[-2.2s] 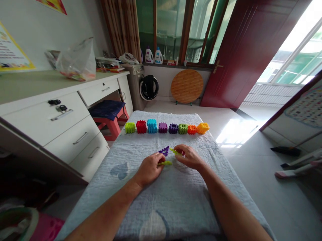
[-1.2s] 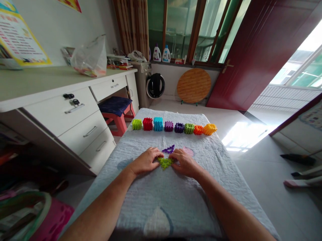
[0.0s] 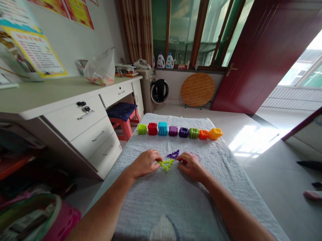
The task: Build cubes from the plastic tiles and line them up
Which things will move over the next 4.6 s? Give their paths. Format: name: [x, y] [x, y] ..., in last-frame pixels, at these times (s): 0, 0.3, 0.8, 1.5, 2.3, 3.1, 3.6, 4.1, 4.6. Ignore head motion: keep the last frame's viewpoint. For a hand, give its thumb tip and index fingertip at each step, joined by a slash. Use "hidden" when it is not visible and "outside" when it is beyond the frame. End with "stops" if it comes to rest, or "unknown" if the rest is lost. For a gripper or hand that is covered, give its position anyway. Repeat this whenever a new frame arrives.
lime green triangular tile: [165, 166] [138, 131] [143, 124] stops
lime green triangular tile: [168, 163] [139, 130] [143, 124] stops
purple triangular tile: [174, 155] [174, 155] [174, 155] [174, 155] [176, 155] [175, 153] [185, 130] stops
left hand: [158, 164]/[162, 163] [134, 134]/[135, 131] [139, 128]/[139, 127] [138, 127]/[138, 125] [170, 154]/[170, 156] [169, 155]/[167, 157] [184, 134]/[182, 135] [186, 131]/[184, 133] [175, 138]/[172, 141]
right hand: [181, 166]/[176, 162] [181, 164]/[177, 161] [181, 165]/[178, 162] [182, 165]/[178, 161] [185, 159]/[181, 158] stops

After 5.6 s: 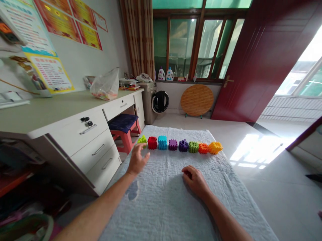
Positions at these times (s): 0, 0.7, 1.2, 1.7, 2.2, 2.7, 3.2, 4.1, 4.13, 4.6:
stack of lime green tiles: [142, 143] [143, 144] [142, 147] [160, 161] [165, 170] stops
stack of red tiles: [152, 143] [152, 143] [152, 143] [152, 143] [153, 142] [153, 143] [159, 156] [176, 174] stops
red tile with white window: hidden hidden hidden hidden hidden hidden [150, 149] [153, 149] [153, 149] [172, 163]
left hand: [148, 152]/[147, 145] [146, 146]/[146, 142] [143, 154]/[144, 144] [162, 172]/[165, 152] [154, 147]/[151, 132] [156, 150]/[154, 141] [162, 165]/[162, 150] [153, 155]/[153, 149] [154, 155]/[153, 148] [165, 143]/[160, 134]

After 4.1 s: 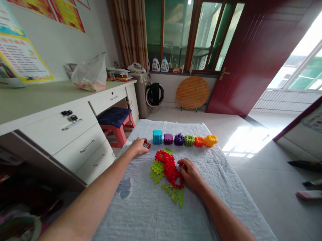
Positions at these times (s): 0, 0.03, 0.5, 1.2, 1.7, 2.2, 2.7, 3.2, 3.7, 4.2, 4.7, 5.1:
stack of light blue tiles: [157, 137] [157, 137] [158, 137] [160, 144] [160, 143] [161, 170] [160, 175] [161, 185] stops
stack of purple tiles: [168, 139] [168, 139] [168, 139] [168, 139] [168, 139] [168, 139] [168, 139] [168, 139] [170, 139] [165, 145] [166, 161] [165, 161]
stack of yellow tiles: [210, 141] [210, 141] [210, 141] [210, 141] [210, 141] [210, 141] [209, 141] [208, 146] [206, 150] [181, 165] [188, 182] [188, 182]
red tile with white window: [147, 145] [147, 145] [167, 158] [167, 158] [167, 158] [167, 158] [167, 158] [167, 158] [167, 158] [167, 158] hidden hidden
left hand: [148, 151]/[147, 144] [148, 151]/[148, 144] [160, 138]/[155, 129] [163, 146]/[159, 141] [163, 151]/[161, 139] [165, 187]/[165, 157] [161, 188]/[160, 160] [167, 166]/[166, 144] [169, 145]/[172, 137] [169, 152]/[167, 138] [164, 164]/[163, 152] [165, 170]/[163, 153]
right hand: [183, 171]/[177, 166] [183, 171]/[177, 166] [182, 164]/[177, 164] [181, 165]/[177, 164] [181, 166]/[177, 164] [207, 148]/[208, 140] [209, 136]/[210, 140] [208, 143]/[210, 141] [202, 152]/[206, 143] [180, 166]/[177, 150] [195, 145]/[195, 135] [196, 149]/[196, 142]

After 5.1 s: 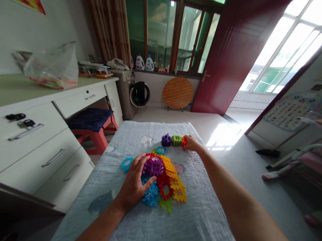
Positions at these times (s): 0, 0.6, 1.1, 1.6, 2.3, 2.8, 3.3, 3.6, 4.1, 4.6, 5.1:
stack of purple tiles: [153, 167] [145, 166] [142, 161] [139, 158] [139, 158] [139, 158] [139, 158] [139, 158] [139, 158] hidden hidden
stack of dark purple tiles: [167, 141] [167, 141] [167, 141] [167, 141] [167, 141] [167, 141] [167, 141] [166, 139] [164, 141] [156, 162] [152, 164]
stack of olive green tiles: [177, 141] [177, 141] [177, 141] [177, 141] [181, 145] [172, 152] [154, 168] [158, 166] [158, 166] [158, 166] hidden
stack of orange tiles: [185, 141] [163, 157] [148, 173] [151, 169] [153, 165] [143, 166] stops
left hand: [153, 174]/[150, 157] [146, 167]/[141, 154] [156, 184]/[147, 156] [151, 176]/[151, 159] [156, 189]/[152, 159] [151, 171]/[146, 155] [153, 176]/[150, 160] [146, 169]/[147, 164] [153, 179]/[147, 157] [155, 181]/[142, 153] [150, 173]/[141, 152]
right hand: [184, 148]/[183, 141] [161, 166]/[160, 149] [158, 173]/[155, 153] [178, 144]/[178, 130] [180, 151]/[180, 141] [175, 156]/[172, 144] [165, 150]/[159, 148] [165, 146]/[166, 132] [166, 146]/[164, 136] [161, 167]/[154, 147] [161, 182]/[155, 155]

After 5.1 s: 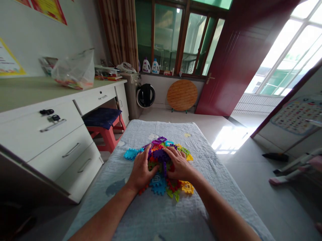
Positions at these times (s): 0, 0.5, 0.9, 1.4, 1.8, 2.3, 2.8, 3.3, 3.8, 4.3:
stack of orange tiles: [157, 153] [157, 153] [157, 153] [163, 150] [156, 149] [155, 149] [161, 150] [169, 144] [166, 137] hidden
left hand: [158, 164]/[151, 145] [158, 163]/[143, 143] [160, 169]/[147, 144] [162, 162]/[150, 142] [162, 160]/[152, 139] [153, 152]/[141, 137] [164, 160]/[157, 140] [171, 154]/[162, 133] [166, 136]/[159, 129] [160, 150]/[158, 134]
right hand: [168, 174]/[163, 149] [179, 159]/[177, 144] [173, 162]/[178, 145] [167, 163]/[171, 141] [163, 163]/[169, 141] [183, 150]/[185, 145] [169, 158]/[176, 145] [172, 159]/[177, 141] [175, 141]/[176, 141] [171, 133]/[174, 129]

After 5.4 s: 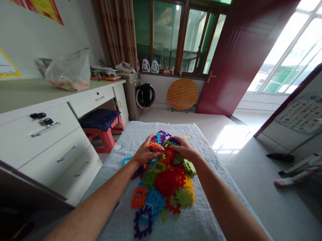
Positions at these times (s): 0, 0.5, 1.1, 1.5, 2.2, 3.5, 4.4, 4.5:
stack of red tiles: [169, 180] [169, 180] [169, 180] [169, 180] [169, 180] [169, 180] [163, 178] [161, 175]
stack of light blue tiles: [154, 200] [154, 200] [154, 200] [154, 200] [154, 200] [154, 200] [158, 206] [158, 201]
left hand: [163, 153]/[157, 135] [155, 156]/[161, 141] [165, 135]/[163, 132] [162, 147]/[162, 143] [168, 155]/[167, 150] [151, 191]/[148, 168] [160, 201]/[156, 171] [162, 196]/[154, 167]
right hand: [170, 146]/[167, 141] [180, 169]/[173, 163] [187, 157]/[185, 154] [184, 160]/[183, 157] [179, 168]/[180, 154] [180, 172]/[187, 149] [172, 189]/[172, 156] [171, 191]/[170, 157]

